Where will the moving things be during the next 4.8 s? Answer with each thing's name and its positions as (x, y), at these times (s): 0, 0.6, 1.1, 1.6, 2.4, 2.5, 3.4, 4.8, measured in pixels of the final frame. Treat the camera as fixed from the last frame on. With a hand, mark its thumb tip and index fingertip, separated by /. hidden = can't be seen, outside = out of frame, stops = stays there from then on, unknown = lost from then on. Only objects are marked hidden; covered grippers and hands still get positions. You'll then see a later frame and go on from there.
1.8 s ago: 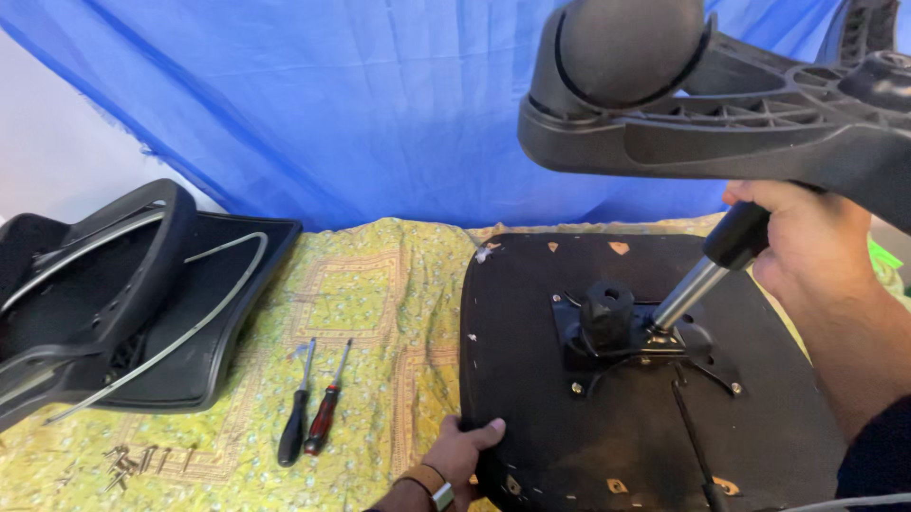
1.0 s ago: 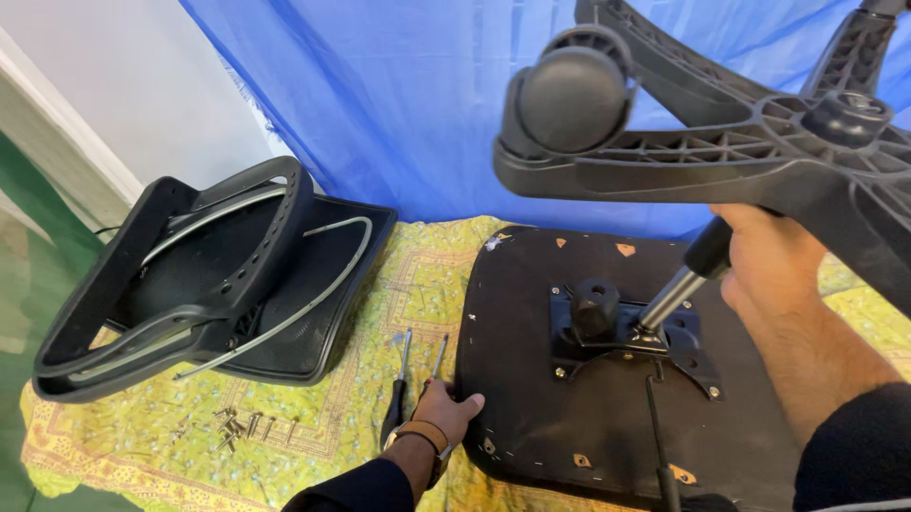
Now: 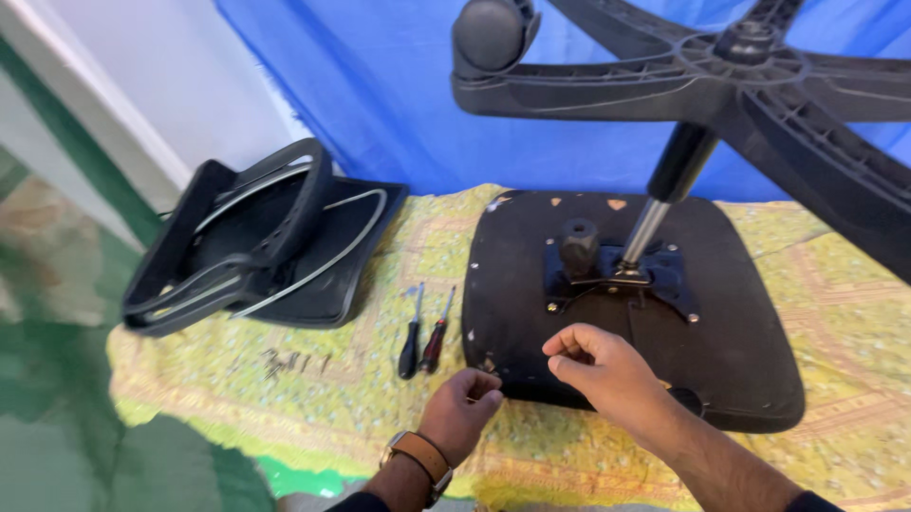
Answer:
black loop armrest with holes: (292, 228) (292, 228) (292, 228) (309, 247) (304, 250) (308, 248) (445, 190) outside
curved grey trim strip: (349, 249) (349, 249) (349, 249) (349, 249) (354, 230) (366, 229) (517, 278) outside
left hand: (496, 397)/(492, 389) (420, 423)/(423, 417) (363, 357)/(366, 355) (271, 294)/(240, 263) (262, 302)/(241, 297) (261, 302)/(242, 296) (420, 259)/(444, 299) outside
right hand: (550, 363)/(546, 357) (499, 384)/(494, 382) (435, 342)/(433, 339) (373, 315)/(376, 316) (339, 264)/(339, 273) (357, 255)/(356, 261) (526, 288)/(528, 322) outside

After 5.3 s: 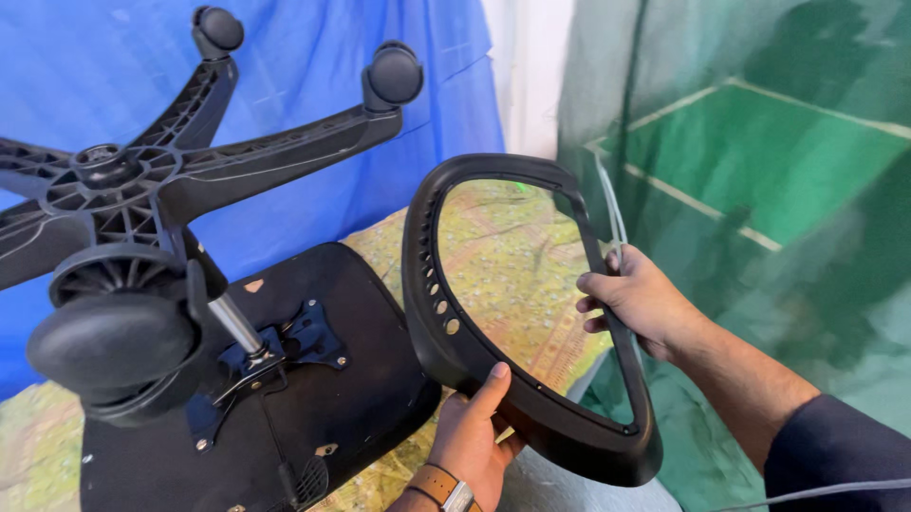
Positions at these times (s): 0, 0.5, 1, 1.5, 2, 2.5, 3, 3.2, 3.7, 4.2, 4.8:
black loop armrest with holes: (441, 334) (452, 309) (451, 330) (449, 345) (469, 330) (464, 336) (463, 336) stops
curved grey trim strip: (618, 239) (564, 212) (532, 231) (496, 251) (456, 286) (442, 294) (435, 296) (434, 296) (428, 294) (429, 292) (427, 284)
left hand: (500, 365)/(501, 375) (508, 326)/(514, 336) (505, 338)/(508, 347) (502, 352)/(500, 378) (473, 328)/(460, 330) (469, 349)/(446, 321) (466, 349)/(442, 320) (467, 349)/(447, 315) (462, 340)/(443, 309) (459, 337)/(447, 309) (445, 322)/(449, 310)
right hand: (579, 279)/(590, 267) (544, 244)/(546, 233) (522, 263)/(533, 256) (515, 272)/(525, 273) (498, 317)/(507, 312) (488, 330)/(477, 319) (485, 331)/(479, 323) (483, 333)/(480, 327) (492, 335)/(490, 331) (523, 342)/(512, 334) (531, 343)/(527, 336)

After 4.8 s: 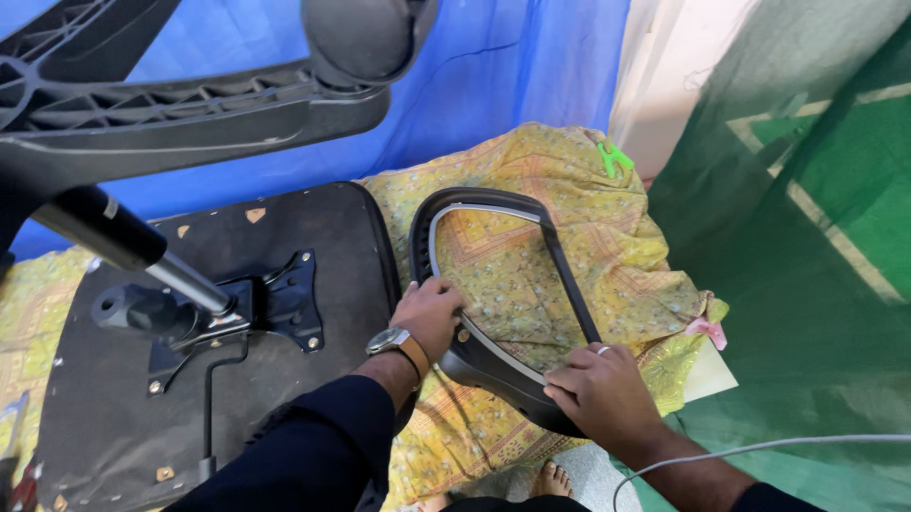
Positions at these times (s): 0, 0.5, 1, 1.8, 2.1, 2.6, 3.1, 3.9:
black loop armrest with holes: (461, 346) (462, 344) (461, 345) (454, 322) (453, 324) (475, 334) (474, 335) (451, 346)
curved grey trim strip: (438, 277) (438, 268) (436, 271) (454, 286) (451, 288) (456, 276) (438, 268) (432, 254)
left hand: (456, 320)/(465, 306) (452, 317)/(460, 303) (451, 316)/(461, 308) (536, 376)/(548, 370) (532, 374)/(546, 361) (466, 285)/(427, 279) (452, 279)/(445, 277) (453, 281)/(432, 267)
right hand: (549, 393)/(548, 380) (552, 391)/(547, 378) (594, 386)/(604, 345) (608, 387)/(609, 363) (609, 385)/(611, 365) (598, 373)/(604, 362) (620, 370)/(616, 346) (607, 204)/(624, 158)

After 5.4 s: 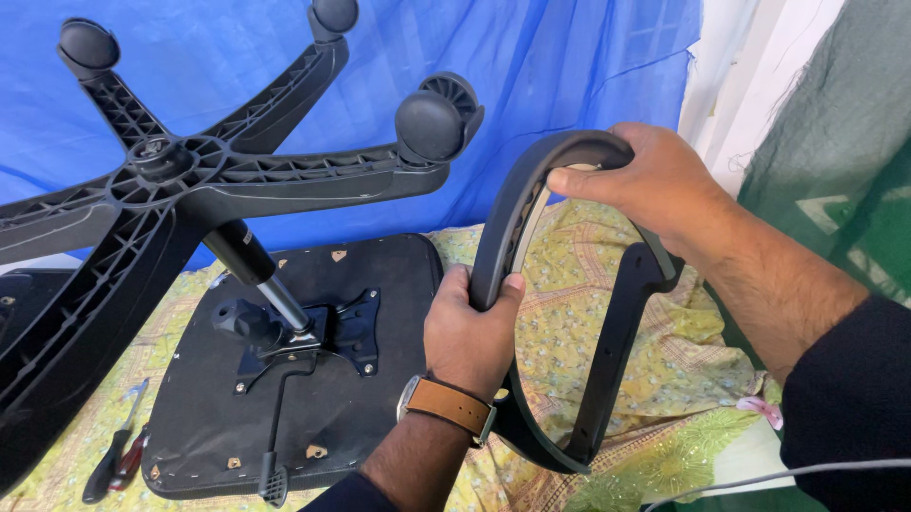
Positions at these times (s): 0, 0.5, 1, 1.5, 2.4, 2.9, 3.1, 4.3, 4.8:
black loop armrest with holes: (498, 363) (490, 367) (484, 366) (473, 357) (450, 358) (443, 362) (432, 362) (425, 358) (423, 360)
curved grey trim strip: (517, 263) (505, 252) (506, 248) (492, 247) (459, 244) (447, 245) (436, 247) (420, 254) (423, 257)
left hand: (517, 276)/(493, 292) (502, 264)/(481, 275) (506, 263)/(477, 288) (494, 258)/(468, 280) (460, 257)/(446, 279) (449, 256)/(435, 277) (438, 259)/(428, 278) (418, 269)/(419, 276) (423, 272)/(420, 278)
right hand: (558, 184)/(564, 165) (549, 185)/(583, 172) (555, 191)/(598, 174) (582, 192)/(578, 158) (607, 262)/(600, 243) (598, 268)/(612, 215) (599, 276)/(602, 237) (582, 279)/(602, 280) (582, 255)/(595, 223)

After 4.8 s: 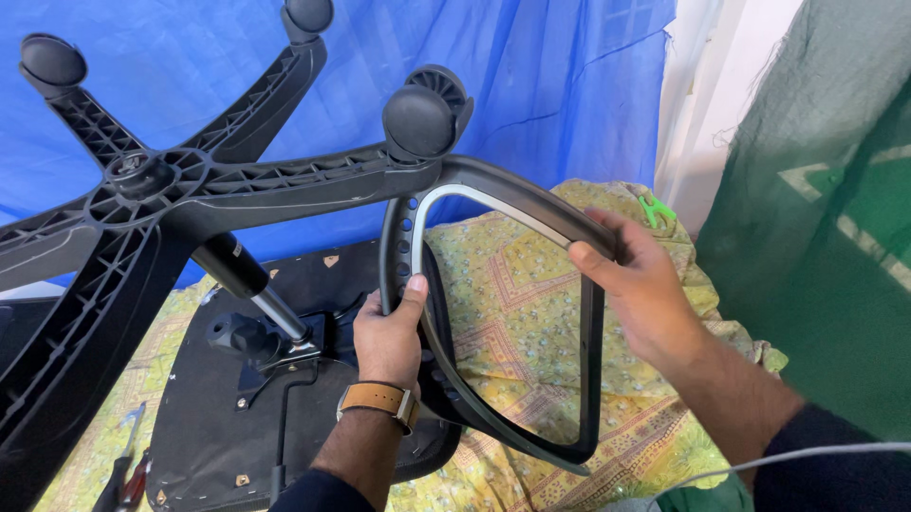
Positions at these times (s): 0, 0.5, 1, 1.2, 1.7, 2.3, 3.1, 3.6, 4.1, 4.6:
black loop armrest with holes: (427, 370) (429, 367) (451, 284) (476, 275) (488, 291) (488, 306) (518, 316) (526, 310) stops
curved grey trim strip: (417, 265) (422, 262) (496, 219) (506, 226) (524, 246) (523, 259) (561, 287) (571, 300) stops
left hand: (418, 280)/(415, 286) (424, 278)/(423, 284) (549, 282)/(530, 263) (631, 266)/(614, 244) (666, 283)/(670, 281) (658, 308)/(651, 301) (603, 343)/(592, 330) (532, 345)/(539, 338) (536, 345)/(542, 343) (539, 341)/(538, 337)
right hand: (579, 249)/(588, 214) (575, 255)/(585, 254) (667, 222)/(665, 217) (669, 229)/(669, 228) (676, 255)/(669, 259) (663, 275)/(659, 283) (686, 307)/(674, 312) (678, 351)/(673, 362) (673, 363)/(698, 343) (651, 301)/(640, 288)

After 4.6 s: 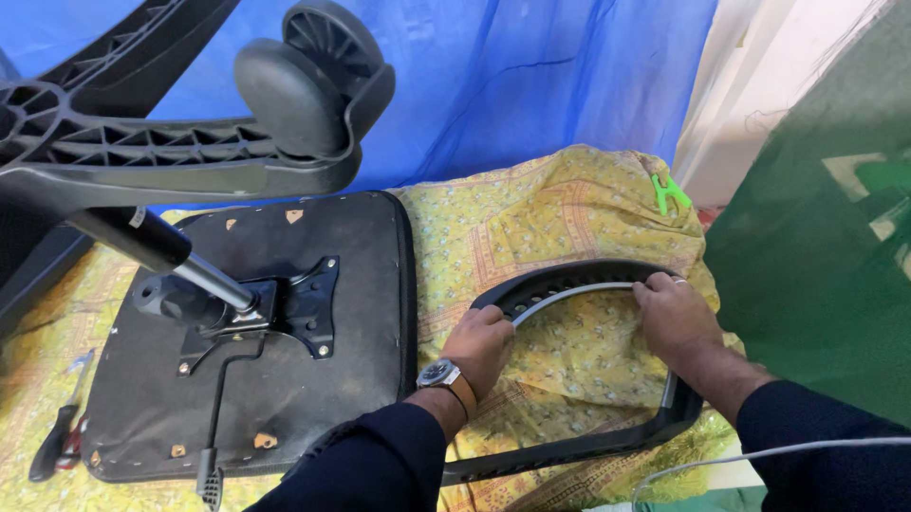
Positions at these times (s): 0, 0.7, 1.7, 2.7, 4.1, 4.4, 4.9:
black loop armrest with holes: (504, 299) (497, 302) (484, 329) (487, 330) (491, 321) stops
curved grey trim strip: (555, 297) (546, 303) (528, 320) (533, 324) (534, 318) (538, 311) (545, 308)
left hand: (509, 342)/(508, 338) (505, 349)/(510, 329) (455, 412)/(445, 373) (417, 480)/(436, 423) (484, 502)/(448, 406) (475, 362)/(453, 362) (495, 350)/(468, 352)
right hand: (648, 306)/(637, 289) (635, 303)/(631, 285) (477, 372)/(483, 382) (669, 484)/(660, 396) (684, 287)/(700, 274) (661, 291)/(668, 303) (657, 295)/(663, 299)

